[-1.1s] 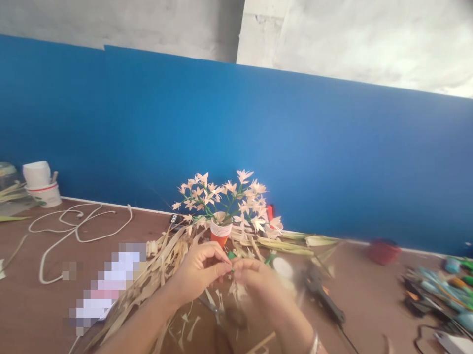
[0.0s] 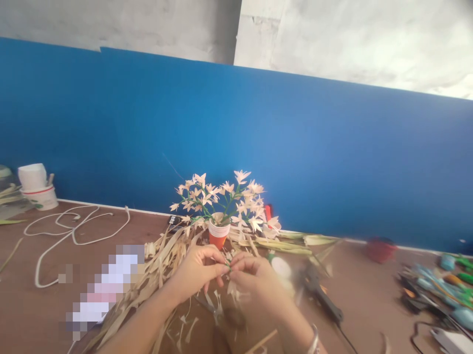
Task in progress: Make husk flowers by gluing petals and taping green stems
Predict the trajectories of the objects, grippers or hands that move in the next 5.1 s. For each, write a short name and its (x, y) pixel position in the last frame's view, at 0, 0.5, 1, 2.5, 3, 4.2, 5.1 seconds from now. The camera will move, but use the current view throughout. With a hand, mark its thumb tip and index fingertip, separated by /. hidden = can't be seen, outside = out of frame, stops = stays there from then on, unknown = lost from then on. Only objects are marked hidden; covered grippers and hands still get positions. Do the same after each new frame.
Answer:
green floral tape strip: (228, 264) (229, 256) (229, 257) (229, 256) (228, 253) (229, 254) (228, 257)
left hand: (231, 267)/(227, 269) (231, 264)/(229, 264) (230, 268)/(228, 267) (233, 261)/(232, 263) (232, 261)/(229, 264) (233, 262)/(234, 260) (232, 266)/(232, 269)
right hand: (231, 273)/(232, 281) (236, 265)/(231, 269) (237, 268)/(231, 270) (238, 261)/(234, 267) (235, 266)/(232, 272) stops

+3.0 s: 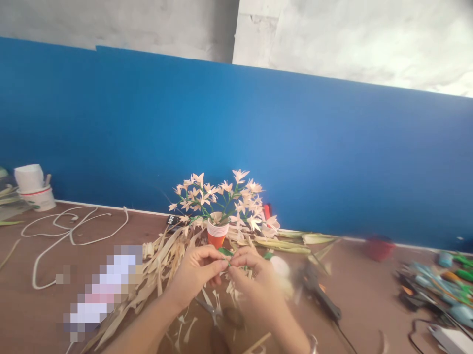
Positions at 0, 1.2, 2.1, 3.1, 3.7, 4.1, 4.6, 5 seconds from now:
right hand: (233, 266)/(230, 272) (234, 268)/(229, 273) (235, 267)/(232, 273) (233, 267)/(227, 272) (234, 263)/(228, 269) (226, 275)/(225, 285) (235, 266)/(231, 271) (234, 262)/(231, 271)

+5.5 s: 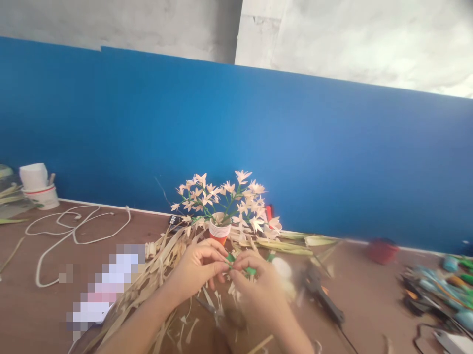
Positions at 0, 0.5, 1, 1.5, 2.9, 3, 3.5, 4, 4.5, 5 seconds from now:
husk flower on wire stem: (230, 266) (230, 273) (233, 264) (236, 261) (361, 244) (353, 243) (259, 257) (246, 254) (242, 257) (241, 260)
green floral tape strip: (231, 260) (233, 258) (230, 263) (231, 265) (318, 218) (294, 244) (253, 260) (241, 257) (233, 281) (227, 292)
left hand: (232, 266)/(228, 270) (232, 269)/(225, 275) (234, 268)/(231, 268) (236, 272)/(230, 270) (311, 215)/(312, 217) (281, 244)/(283, 247) (257, 264)/(249, 258) (246, 260)/(236, 264) (243, 258)/(237, 264) (243, 261)/(239, 261)
right hand: (234, 272)/(234, 277) (230, 279)/(231, 283) (239, 266)/(232, 266) (241, 262)/(237, 268) (364, 248)/(363, 247) (358, 247)/(354, 246) (269, 258)/(262, 261) (253, 256)/(248, 258) (247, 257)/(244, 263) (247, 264)/(244, 257)

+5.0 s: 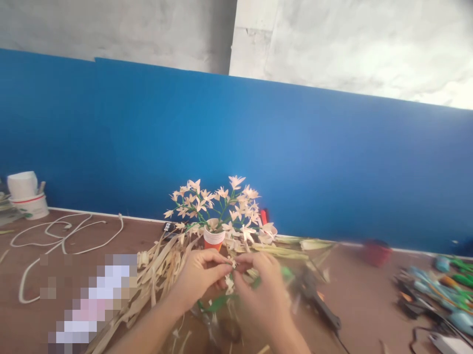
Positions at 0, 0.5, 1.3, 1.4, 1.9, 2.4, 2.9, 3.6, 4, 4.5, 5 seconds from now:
husk flower on wire stem: (234, 267) (237, 283) (233, 267) (233, 267) (229, 273) (226, 278) (230, 266) (229, 282) (226, 275) (229, 268) (227, 279)
left hand: (236, 268)/(232, 268) (237, 279)/(232, 281) (232, 263)/(229, 271) (233, 264)/(229, 270) (231, 264)/(227, 268) (230, 267)/(223, 273) (229, 268)/(228, 268) (230, 274)/(226, 276) (230, 268)/(224, 273) (231, 269)/(224, 271) (231, 271)/(226, 272)
right hand: (240, 271)/(237, 264) (238, 291)/(233, 271) (241, 266)/(239, 278) (241, 266)/(238, 277) (231, 277)/(235, 282) (226, 283)/(228, 284) (236, 268)/(232, 274) (230, 284)/(230, 291) (228, 278)/(228, 277) (237, 270)/(232, 277) (224, 283)/(228, 286)

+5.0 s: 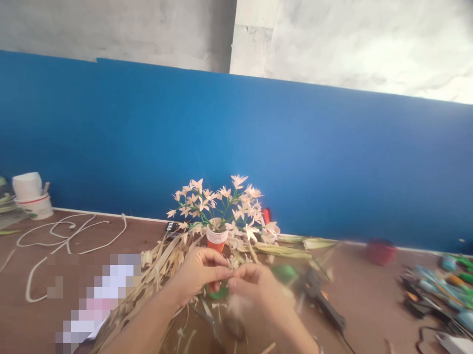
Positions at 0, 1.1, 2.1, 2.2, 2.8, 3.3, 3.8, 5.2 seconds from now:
husk flower on wire stem: (231, 278) (230, 272) (231, 287) (229, 286) (230, 268) (231, 281) (227, 277) (229, 272)
right hand: (228, 282)/(232, 285) (236, 276)/(232, 281) (232, 291)/(231, 296) (228, 289)/(228, 291) (239, 272)/(233, 276) (231, 284)/(230, 288) (232, 279)/(230, 284) (227, 274)/(228, 279)

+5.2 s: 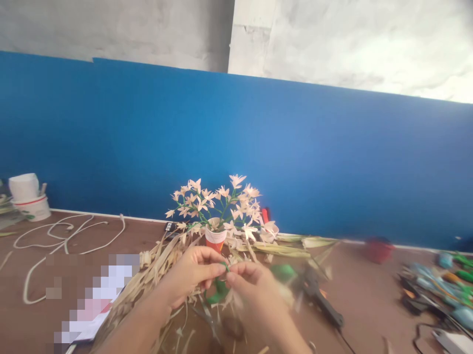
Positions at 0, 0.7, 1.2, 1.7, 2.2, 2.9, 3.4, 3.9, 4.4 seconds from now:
husk flower on wire stem: (228, 271) (226, 278) (225, 271) (228, 268) (227, 271) (227, 271) (227, 267) (228, 281) (229, 268)
left hand: (228, 267)/(224, 267) (228, 269)/(223, 270) (225, 265)/(219, 272) (227, 267)/(222, 270) (228, 268)/(224, 270) (228, 267)/(224, 272) (225, 267)/(226, 263) (228, 278)/(224, 279) (230, 265)/(226, 270)
right hand: (225, 273)/(227, 278) (226, 283)/(227, 290) (230, 278)/(228, 279) (234, 269)/(228, 276) (228, 274)/(227, 279) (231, 276)/(228, 273) (234, 272)/(227, 274) (227, 289)/(229, 289) (235, 273)/(229, 275)

